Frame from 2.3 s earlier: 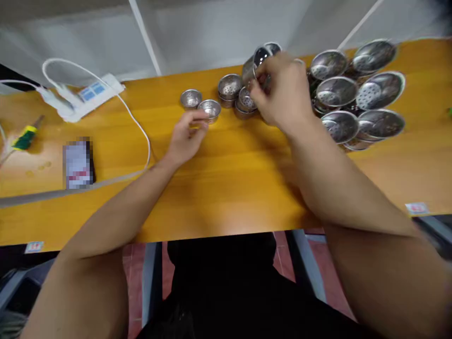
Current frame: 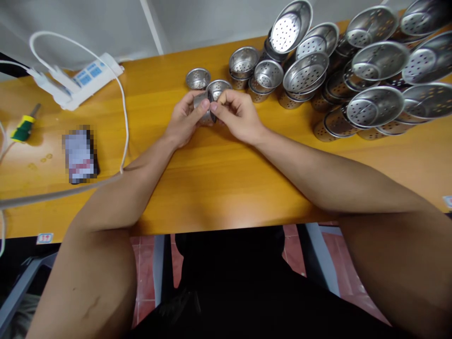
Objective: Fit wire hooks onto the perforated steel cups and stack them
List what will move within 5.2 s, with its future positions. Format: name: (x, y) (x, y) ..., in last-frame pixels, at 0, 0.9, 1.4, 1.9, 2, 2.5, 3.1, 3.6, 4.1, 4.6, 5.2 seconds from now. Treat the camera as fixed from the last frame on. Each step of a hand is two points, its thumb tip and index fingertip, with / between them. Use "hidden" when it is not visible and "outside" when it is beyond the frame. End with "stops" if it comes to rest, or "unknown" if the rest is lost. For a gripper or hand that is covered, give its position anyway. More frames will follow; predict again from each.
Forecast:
perforated steel cup: (204, 108) (171, 90) (165, 96) stops
perforated steel cup: (219, 90) (219, 90) (219, 90) (219, 90) (219, 90) (208, 96) (207, 107) (210, 109) (210, 109) (206, 104) (151, 77)
thin wire hook: hidden (215, 114) (233, 137) (236, 142) stops
thin wire hook: hidden hidden hidden hidden hidden hidden hidden hidden (211, 111) (211, 103) (233, 135)
left hand: (211, 96)/(207, 99) (185, 87)/(169, 84) (179, 100)/(155, 83) unknown
right hand: (196, 107)/(218, 113) (210, 107)/(220, 119) (216, 137)/(234, 134) (219, 127)/(224, 124) (218, 115)/(220, 104) (212, 113)/(209, 107) (201, 131)/(191, 108) (198, 130)/(193, 112) (199, 111)/(216, 122) (207, 93)/(219, 116) (220, 133)/(237, 134)

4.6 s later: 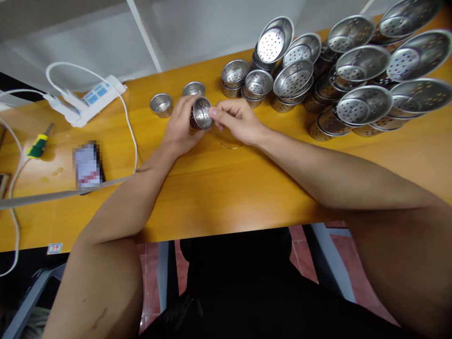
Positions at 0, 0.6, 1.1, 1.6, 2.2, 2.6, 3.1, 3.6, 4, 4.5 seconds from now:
perforated steel cup: (201, 114) (152, 94) (157, 98) stops
perforated steel cup: (258, 83) (258, 83) (258, 83) (256, 82) (254, 74) (204, 107) (204, 118) (208, 120) (202, 113) (182, 106)
thin wire hook: (207, 113) (231, 140) (234, 143) (234, 143) (234, 143) (234, 143) (234, 143) (234, 143) (234, 143) hidden
thin wire hook: hidden hidden hidden hidden hidden hidden hidden (209, 121) (216, 112) (227, 146)
left hand: (211, 130)/(202, 98) (160, 101)/(140, 87) (173, 100)/(164, 99) (173, 104)/(145, 72) (197, 128)/(194, 92) (202, 134)/(192, 94) (208, 137)/(206, 101) (209, 135)/(210, 104) (206, 131)/(201, 96) unknown
right hand: (202, 105)/(216, 124) (218, 139)/(235, 140) (217, 127)/(227, 127) (235, 97)/(240, 97) (238, 93)/(233, 87) (207, 127)/(201, 126) (200, 142)/(202, 137) (194, 111)/(209, 133) (207, 88)/(224, 118) (226, 151)/(238, 152)

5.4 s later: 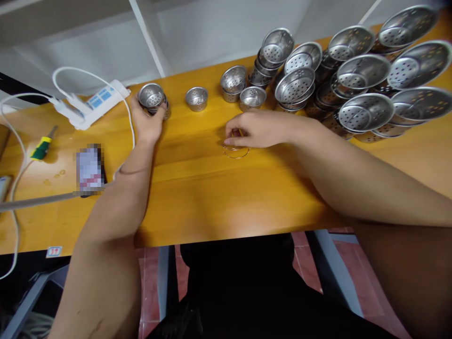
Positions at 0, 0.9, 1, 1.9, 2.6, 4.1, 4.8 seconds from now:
perforated steel cup: (253, 99) (242, 94) (222, 103) (208, 123) (127, 74) (140, 88) (140, 86)
perforated steel cup: (234, 80) (234, 80) (234, 80) (234, 80) (234, 80) (234, 80) (206, 115)
thin wire hook: hidden hidden hidden (209, 129) (231, 148) (234, 146) hidden
left hand: (166, 99)/(168, 95) (199, 132)/(194, 98) (208, 141)/(203, 100) (214, 145)/(210, 112) (147, 87)/(114, 69) (151, 95)/(112, 74) (204, 135)/(206, 101)
right hand: (224, 143)/(228, 142) (230, 113)/(233, 115) (218, 120)/(222, 120) (203, 136)/(221, 136) (231, 151)/(237, 153) (233, 97)/(225, 98) (202, 137)/(192, 126)

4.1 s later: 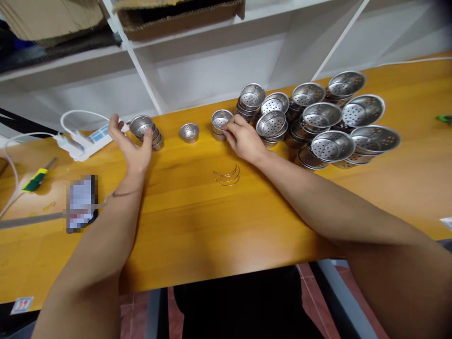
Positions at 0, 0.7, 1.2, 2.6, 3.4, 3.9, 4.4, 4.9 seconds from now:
perforated steel cup: (222, 121) (199, 150) (199, 157) (185, 147) (179, 146) stops
perforated steel cup: (220, 135) (220, 135) (220, 135) (220, 135) (220, 135) (219, 133) (199, 149) (206, 153)
thin wire hook: hidden hidden (202, 159) (228, 177) (229, 177) hidden hidden hidden
left hand: (151, 133)/(118, 116) (198, 164)/(199, 137) (210, 173)/(206, 147) (197, 158)/(184, 136) (191, 155)/(181, 132) (195, 157)/(192, 132) (205, 162)/(199, 130) (208, 165)/(201, 133)
right hand: (223, 132)/(216, 132) (196, 168)/(187, 158) (201, 174)/(203, 170) (218, 180)/(227, 176) (211, 154)/(205, 139) (219, 143)/(218, 143) (195, 160)/(204, 158) (201, 140)/(205, 140)

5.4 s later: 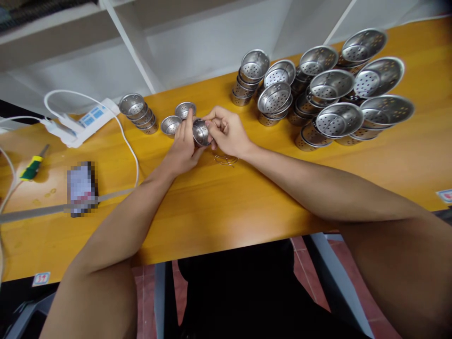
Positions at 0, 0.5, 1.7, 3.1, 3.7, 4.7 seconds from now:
perforated steel cup: (172, 126) (172, 126) hidden (182, 132) (178, 125) (169, 117)
perforated steel cup: (201, 132) (201, 133) (167, 115) (178, 121) (173, 115) (164, 108)
perforated steel cup: (185, 111) (185, 111) (185, 111) (185, 111) (204, 116) (202, 133)
thin wire hook: (203, 125) (203, 126) (220, 146) hidden hidden hidden
left hand: (208, 149)/(199, 113) (207, 148)/(197, 113) (184, 126)/(153, 94) (189, 139)/(166, 110) (181, 127)/(169, 124) (212, 152)/(200, 117)
right hand: (194, 119)/(204, 124) (197, 120)/(204, 125) (220, 145)/(219, 144) (200, 131)/(191, 113) (201, 126)/(204, 125) (203, 146)/(207, 141)

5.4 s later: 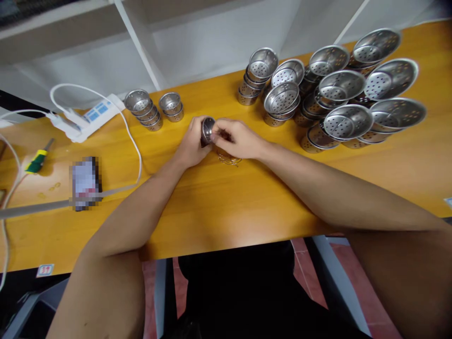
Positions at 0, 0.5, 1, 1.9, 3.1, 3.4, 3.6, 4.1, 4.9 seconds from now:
perforated steel cup: (208, 131) (209, 128) (197, 121) (173, 77) (169, 97) stops
perforated steel cup: (262, 64) (262, 64) (262, 64) (262, 64) hidden hidden (244, 57) (206, 130) (203, 123)
thin wire hook: (211, 133) (212, 130) (224, 139) stops
thin wire hook: hidden hidden hidden hidden hidden hidden hidden (208, 131) (224, 105)
left hand: (214, 143)/(211, 121) (214, 140)/(211, 117) (212, 129)/(194, 110) (197, 126)/(188, 115) (196, 128)/(188, 115) (198, 128)/(190, 115) (207, 126)/(193, 108) (221, 144)/(213, 120) (214, 136)/(204, 116)
right hand: (208, 141)/(218, 140) (200, 130)/(219, 136) (209, 132)/(227, 136) (161, 101)/(169, 79) unknown

